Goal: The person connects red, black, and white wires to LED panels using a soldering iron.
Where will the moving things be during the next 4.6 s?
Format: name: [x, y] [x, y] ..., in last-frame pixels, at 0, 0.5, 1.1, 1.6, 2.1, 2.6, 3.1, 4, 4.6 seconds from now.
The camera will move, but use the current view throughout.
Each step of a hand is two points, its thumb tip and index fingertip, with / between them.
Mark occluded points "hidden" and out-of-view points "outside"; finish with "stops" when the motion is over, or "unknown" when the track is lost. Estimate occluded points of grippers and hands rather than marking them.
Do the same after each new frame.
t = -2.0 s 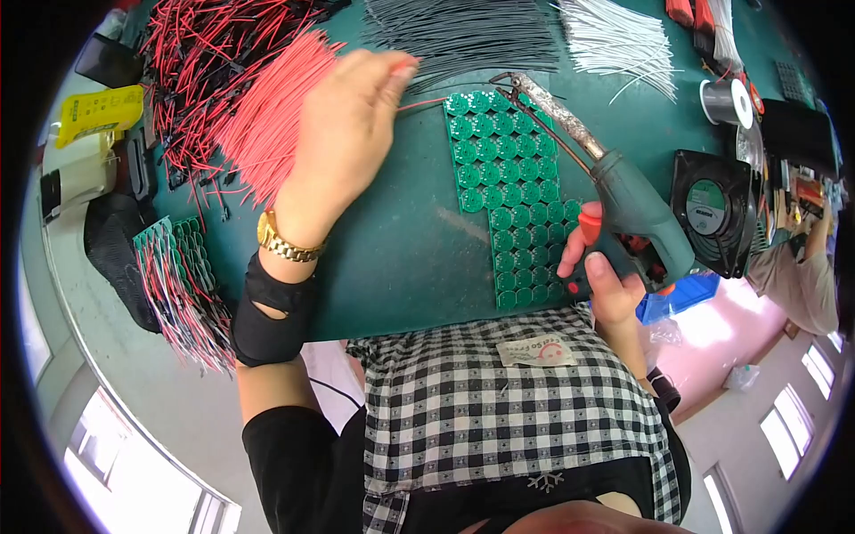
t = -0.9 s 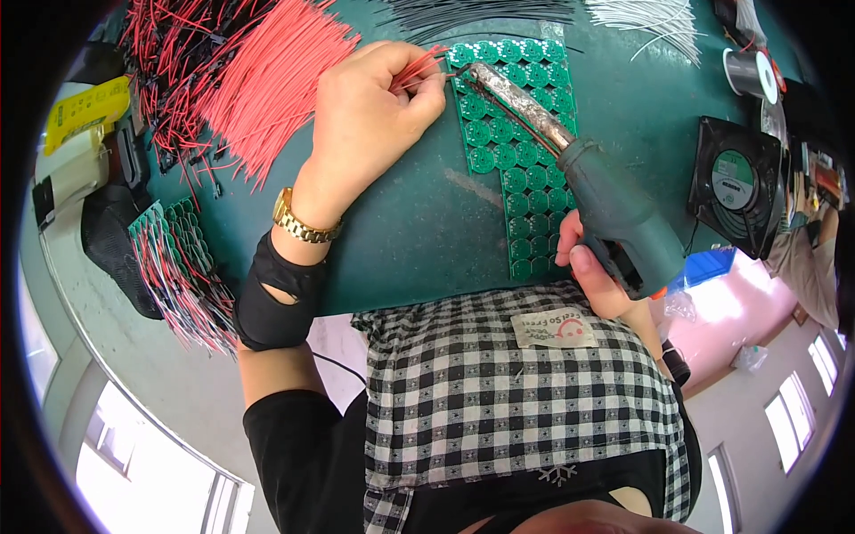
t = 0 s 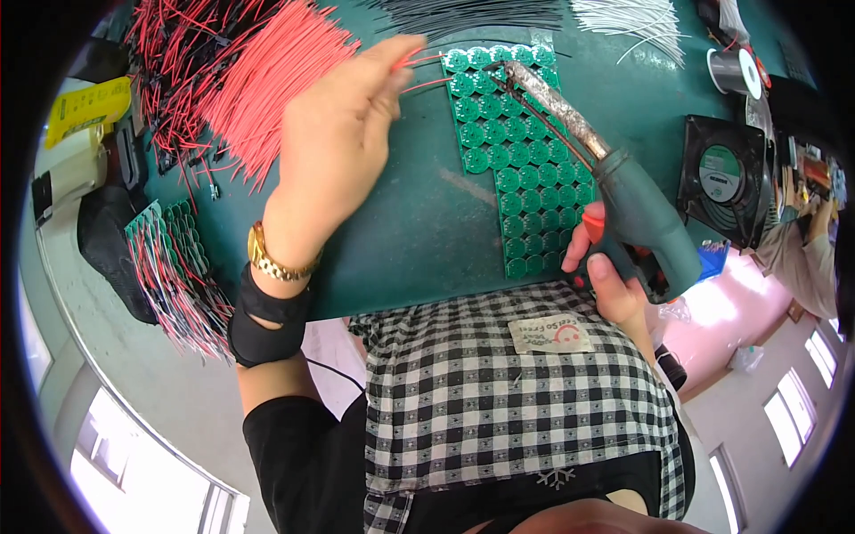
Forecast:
green soldering gun: [628, 191] [606, 212] [600, 210] [639, 203] [627, 211] [642, 214] [605, 218] [584, 222] [633, 264]
small bunch of red wires: [402, 61] [413, 93] [413, 95] [423, 94] [389, 68] [410, 129] [407, 119] [417, 122] [417, 137]
left hand: [411, 81]/[413, 57] [432, 107]/[427, 98] [426, 114]/[421, 105] [428, 105]/[420, 104] [401, 80]/[395, 66] [426, 124]/[420, 123] [429, 114]/[423, 113] [437, 121]/[429, 120] unknown
right hand: [588, 262]/[586, 198] [569, 280]/[570, 217] [558, 279]/[558, 245] [599, 265]/[600, 210] [591, 252]/[597, 218] [607, 281]/[595, 223] [565, 292]/[567, 229] [547, 288]/[549, 261] [580, 318]/[595, 248]

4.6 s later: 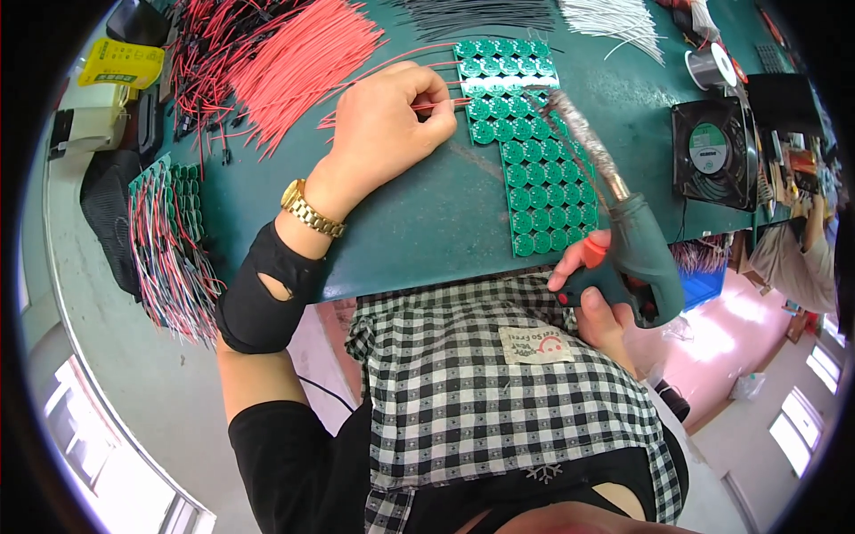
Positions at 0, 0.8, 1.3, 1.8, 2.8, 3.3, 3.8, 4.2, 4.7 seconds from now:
green soldering gun: [636, 234] [596, 236] [591, 235] [639, 257] [596, 267] [621, 271] [625, 280] [608, 284] [606, 283]
small bunch of red wires: [423, 120] [422, 137] [423, 139] [423, 138] [462, 156] [461, 155] [460, 160] [460, 165] [465, 172]
right hand: [589, 295]/[596, 227] [557, 293]/[559, 247] [553, 294]/[547, 262] [594, 303]/[605, 245] [563, 303]/[558, 276] [577, 305]/[574, 272] [583, 313]/[583, 273] [577, 318]/[571, 289] [573, 320]/[569, 292]

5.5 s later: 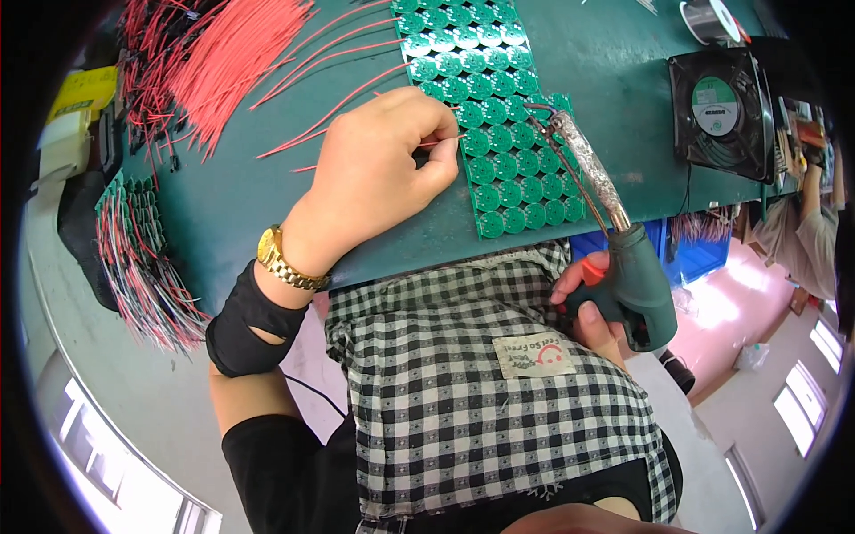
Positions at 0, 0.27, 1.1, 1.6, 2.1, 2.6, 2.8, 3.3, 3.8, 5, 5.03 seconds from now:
green soldering gun: [636, 263] [649, 247] [637, 241] [628, 246] [634, 256] [634, 246] [637, 253] [615, 287] [610, 283] [617, 307] [617, 306]
small bunch of red wires: hidden hidden [255, 32] outside [344, 32] [469, 136] [464, 142] [431, 155] [436, 161] [435, 205] [435, 203]
left hand: [447, 140]/[444, 137] [356, 133]/[350, 133] [257, 45]/[246, 53] outside [320, 31]/[305, 33] [457, 148]/[463, 131] [463, 155]/[466, 145] [439, 176]/[431, 169] [445, 173]/[438, 166] [446, 206]/[442, 199] [445, 206]/[442, 199]
right hand: [584, 310]/[595, 249] [596, 299]/[609, 240] [591, 286]/[599, 236] [588, 293]/[592, 239] [595, 302]/[604, 252] [585, 294]/[590, 245] [590, 305]/[597, 242] [580, 323]/[573, 310] [581, 329]/[566, 295] [584, 340]/[571, 309] [582, 340]/[570, 310]

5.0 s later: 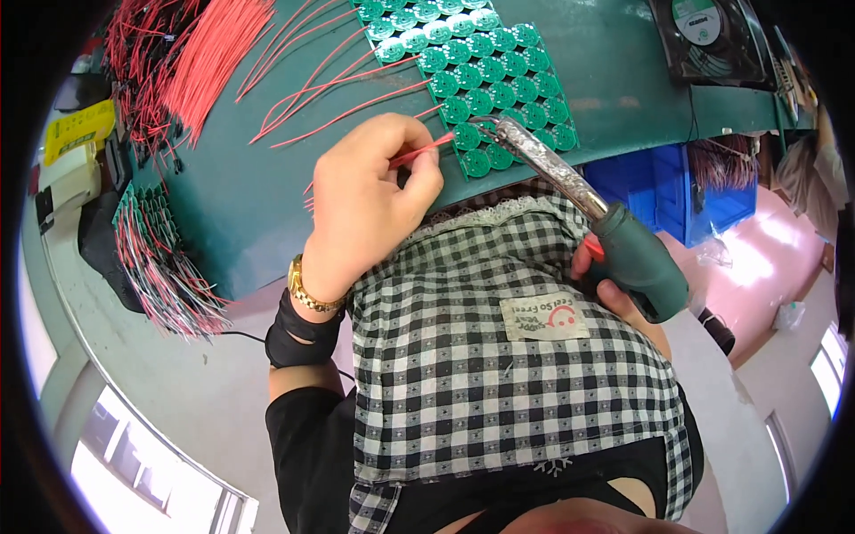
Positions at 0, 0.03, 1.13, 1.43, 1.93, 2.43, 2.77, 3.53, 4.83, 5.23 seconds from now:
green soldering gun: [631, 244] [630, 243] [642, 236] [653, 238] [640, 255] [622, 255] [623, 257] [652, 250] [652, 76] [664, 82]
green LED circuit panel: [427, 17] [427, 17] [427, 17] [427, 17] [427, 17] [427, 17] [427, 17] [427, 17] outside outside
small bunch of red wires: [415, 154] [415, 152] [408, 148] [440, 143] [432, 180] [436, 172] [435, 170] [436, 169] hidden hidden
left hand: [427, 153]/[421, 147] [427, 153]/[422, 147] [424, 150]/[421, 142] [439, 146]/[433, 139] [445, 179]/[442, 177] [444, 169]/[441, 168] [444, 167]/[440, 165] [444, 168]/[438, 167] [405, 21]/outside [404, 22]/outside
right hand: [597, 284]/[581, 251] [595, 283]/[581, 252] [608, 282]/[593, 235] [618, 283]/[616, 216] [607, 297]/[596, 249] [591, 298]/[582, 271] [588, 296]/[581, 269] [616, 296]/[601, 242] [636, 120]/[594, 73] [642, 125]/[606, 72]

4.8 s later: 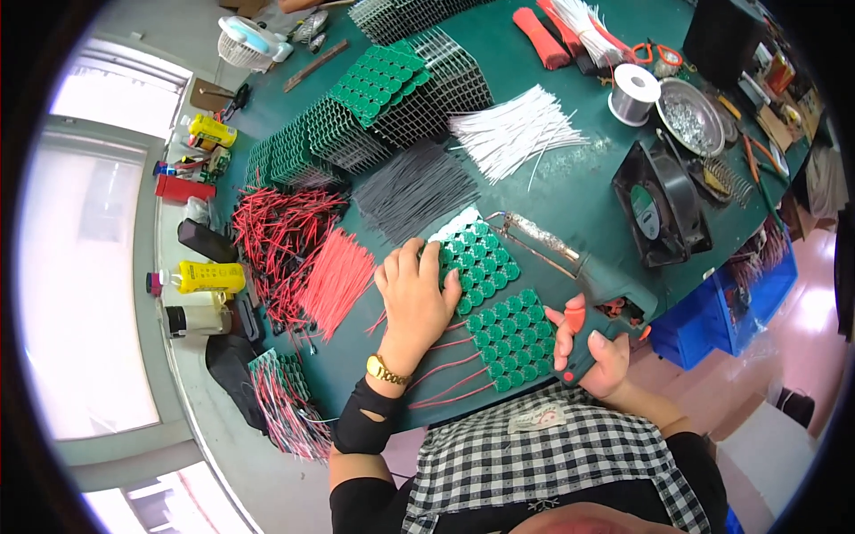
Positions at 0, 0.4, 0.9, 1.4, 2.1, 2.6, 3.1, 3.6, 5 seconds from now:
green soldering gun: [609, 287] [616, 290] [628, 286] [637, 286] [634, 278] [620, 275] [558, 277] [562, 296] [576, 306]
small bunch of black wires: hidden hidden hidden [423, 163] [319, 267] [411, 261] [424, 272] [427, 272] [433, 281]
left hand: [452, 275]/[435, 243] [451, 280]/[449, 244] [455, 237]/[440, 214] [419, 176]/[414, 170] [376, 266]/[373, 269] [417, 264]/[410, 254] [430, 274]/[426, 268] [431, 275]/[428, 269] [439, 283]/[432, 282]
right hand: [593, 334]/[570, 300] [593, 339]/[575, 300] [598, 340]/[582, 296] [613, 333]/[593, 294] [616, 333]/[595, 292] [599, 346]/[586, 294] [546, 343]/[539, 300] [544, 358]/[549, 327] [558, 364]/[561, 322]

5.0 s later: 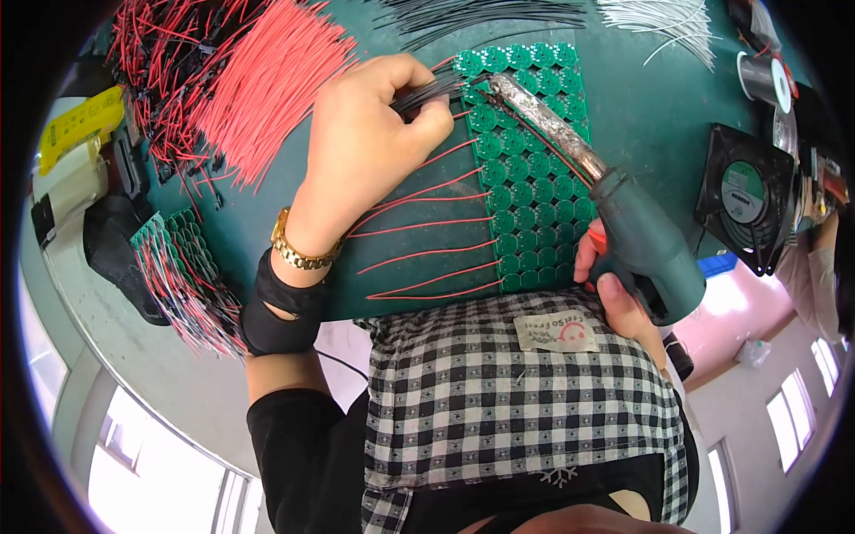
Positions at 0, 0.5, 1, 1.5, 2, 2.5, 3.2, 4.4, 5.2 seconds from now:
green soldering gun: [632, 214] [634, 208] [662, 208] [625, 213] [606, 210] [640, 228] [609, 224] [623, 252] [606, 238]
small bunch of black wires: [425, 93] [422, 92] [407, 80] [422, 97] [425, 99] [425, 93] [431, 103] [406, 77] [412, 123]
left hand: [435, 98]/[422, 93] [433, 96]/[420, 91] [431, 91]/[421, 80] [435, 108]/[427, 96] [430, 108]/[421, 96] [432, 102]/[421, 91] [440, 116]/[432, 102] [417, 104]/[415, 79] [430, 128]/[423, 119]
right hand: [598, 282]/[590, 213] [595, 279]/[588, 225] [622, 286]/[612, 206] [592, 281]/[582, 227] [580, 281]/[570, 245] [602, 298]/[596, 218] [577, 293]/[569, 230] [584, 301]/[572, 236] [570, 294]/[566, 229]

